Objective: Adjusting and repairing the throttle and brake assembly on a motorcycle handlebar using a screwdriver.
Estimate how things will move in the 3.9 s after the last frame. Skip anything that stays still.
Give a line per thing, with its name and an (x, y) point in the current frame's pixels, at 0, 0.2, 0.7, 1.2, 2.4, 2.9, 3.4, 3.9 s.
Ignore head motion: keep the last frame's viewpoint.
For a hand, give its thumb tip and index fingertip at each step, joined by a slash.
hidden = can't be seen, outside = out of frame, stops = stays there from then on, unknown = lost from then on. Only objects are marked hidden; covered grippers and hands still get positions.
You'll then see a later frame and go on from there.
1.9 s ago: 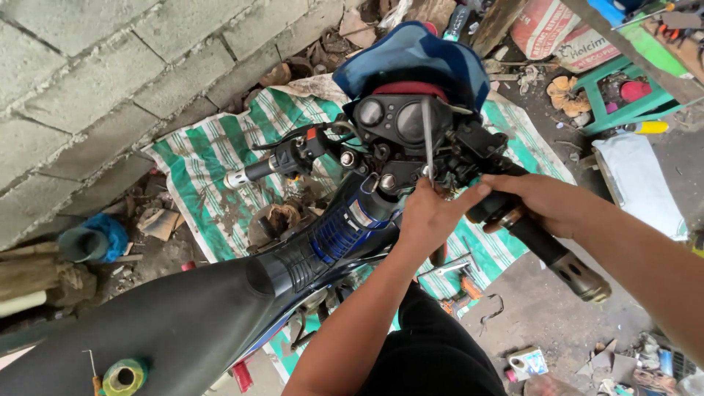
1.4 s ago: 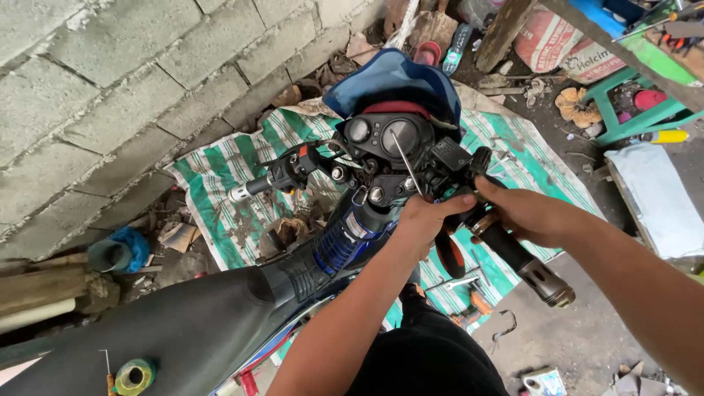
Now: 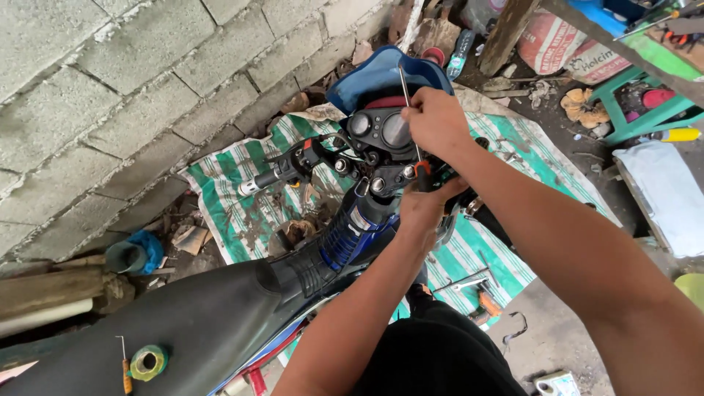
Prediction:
screwdriver with orange and black handle: (418, 148) (420, 150) (408, 90) (678, 269) (516, 202) (507, 205) (506, 217) (453, 219)
motorcycle handlebar with throttle grip and switch housing: (473, 207) (473, 204) (478, 200) (471, 209) (461, 188) (473, 198) (471, 174) (465, 171)
left hand: (465, 173)/(441, 181) (463, 175)/(433, 181) (466, 175)/(436, 177) (459, 177)/(454, 192) (457, 162)/(395, 166) (443, 215)/(465, 182) (454, 178)/(472, 171) (451, 175)/(473, 173)
right hand: (403, 110)/(410, 107) (408, 101)/(411, 101) (417, 19)/(408, 18) (663, 247)/(688, 245) (487, 202)/(491, 162) (484, 218)/(484, 174) (491, 207)/(488, 189) (452, 236)/(443, 219)

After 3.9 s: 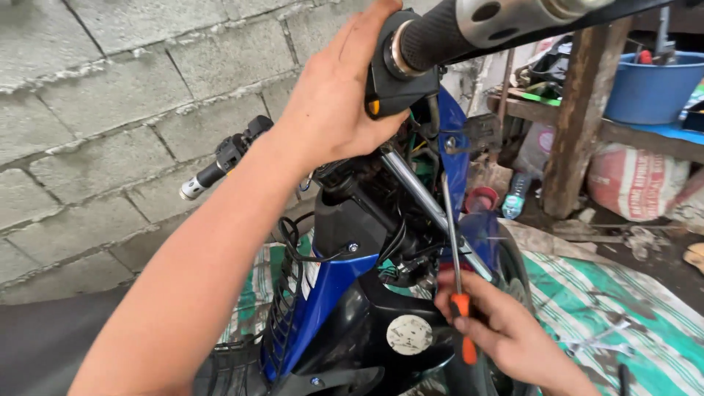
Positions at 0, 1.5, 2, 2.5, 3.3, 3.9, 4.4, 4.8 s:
screwdriver with orange and black handle: (458, 280) (424, 224) (416, 226) (408, 223) (413, 215) stops
motorcycle handlebar with throttle grip and switch housing: (405, 51) (398, 53) (396, 53) (396, 51) (392, 52) (391, 55) (390, 54) (399, 56)
left hand: (401, 104)/(397, 5) (395, 108)/(395, 11) (396, 109)/(392, 10) (395, 110)/(391, 7) (391, 108)/(390, 8) (390, 113)/(390, 13) (391, 110)/(389, 11) (394, 119)/(397, 10)
right hand: (458, 320)/(439, 280) (416, 261)/(423, 244) (411, 280)/(418, 246) (426, 255)/(407, 239) (419, 260)/(423, 244) (444, 259)/(422, 253) (426, 267)/(421, 254) (406, 262)/(428, 248)

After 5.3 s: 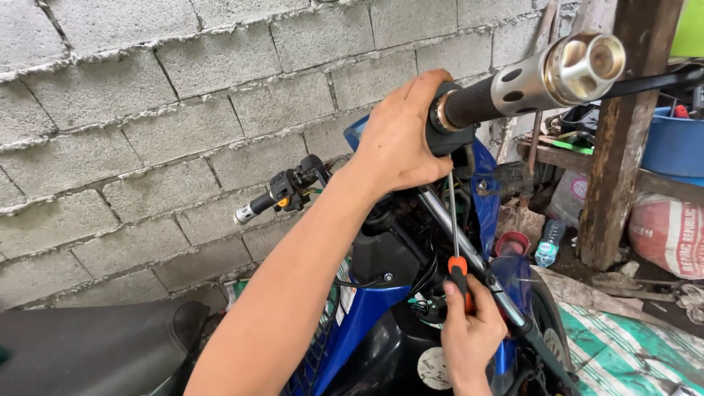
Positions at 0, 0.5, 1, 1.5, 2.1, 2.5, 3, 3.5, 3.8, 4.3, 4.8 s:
right hand: (451, 286)/(467, 275) (453, 289)/(469, 276) (470, 287)/(477, 276) (464, 288)/(480, 279) (469, 288)/(475, 272) (458, 287)/(472, 276) (461, 289)/(472, 280) (452, 288)/(460, 276) (470, 288)/(451, 275) (468, 293)/(463, 275) (480, 289)/(454, 269)

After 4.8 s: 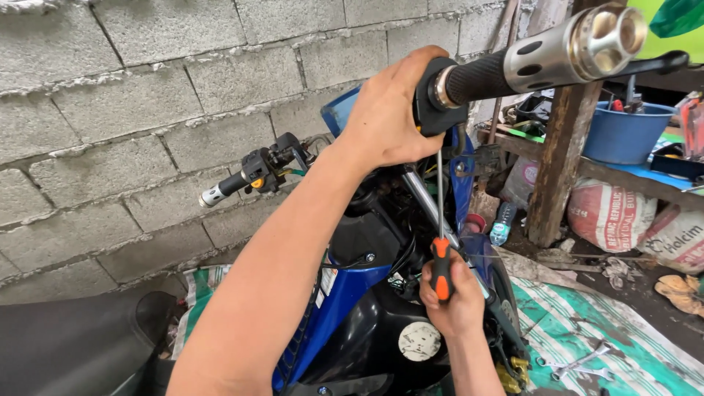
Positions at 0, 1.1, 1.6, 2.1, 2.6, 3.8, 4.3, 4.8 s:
motorcycle handlebar with throttle grip and switch housing: (447, 88) (444, 88) (444, 87) (444, 88) (444, 89) (434, 102) stops
left hand: (440, 126)/(448, 62) (436, 130)/(446, 63) (438, 127)/(446, 63) (433, 134)/(444, 55) (439, 147)/(443, 46) (424, 158)/(432, 131) (436, 161)/(440, 136) (429, 160)/(434, 134)
right hand: (459, 264)/(433, 247) (427, 278)/(440, 259) (436, 270)/(437, 248) (448, 270)/(439, 253) (429, 272)/(436, 262) (432, 292)/(456, 280) (429, 295)/(446, 276) (440, 299)/(456, 275)

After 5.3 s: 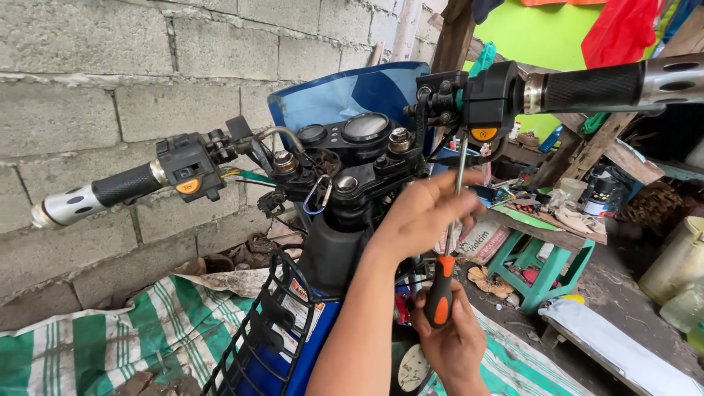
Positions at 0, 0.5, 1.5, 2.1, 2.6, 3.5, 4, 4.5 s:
screwdriver with orange and black handle: (450, 240) (448, 241) (435, 240) (431, 241) (439, 241) (445, 241) stops
left hand: (471, 201)/(488, 181) (462, 216)/(478, 210) (454, 212)/(454, 202) (446, 207)/(456, 202) (448, 211)/(461, 199) (465, 210)/(456, 209) (469, 211)/(460, 209) (474, 195)/(444, 166)
right hand: (456, 302)/(436, 286) (457, 294)/(437, 275) (438, 295)/(425, 279) (438, 291)/(422, 279) (450, 292)/(423, 288) (455, 295)/(425, 278) (464, 292)/(428, 274) (451, 294)/(437, 272)

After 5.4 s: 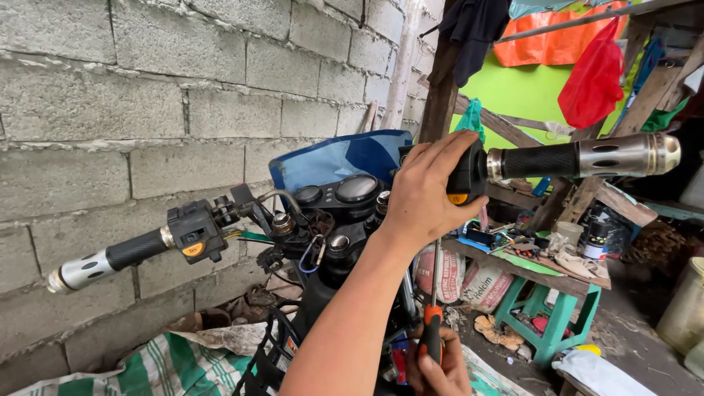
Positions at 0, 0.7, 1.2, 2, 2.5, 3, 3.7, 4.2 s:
right hand: (422, 356)/(421, 336) (432, 340)/(426, 327) (439, 334)/(419, 333) (416, 338)/(421, 331) (410, 344)/(415, 331) (414, 336)/(419, 333) (421, 326)/(416, 316) (425, 323)/(418, 317)

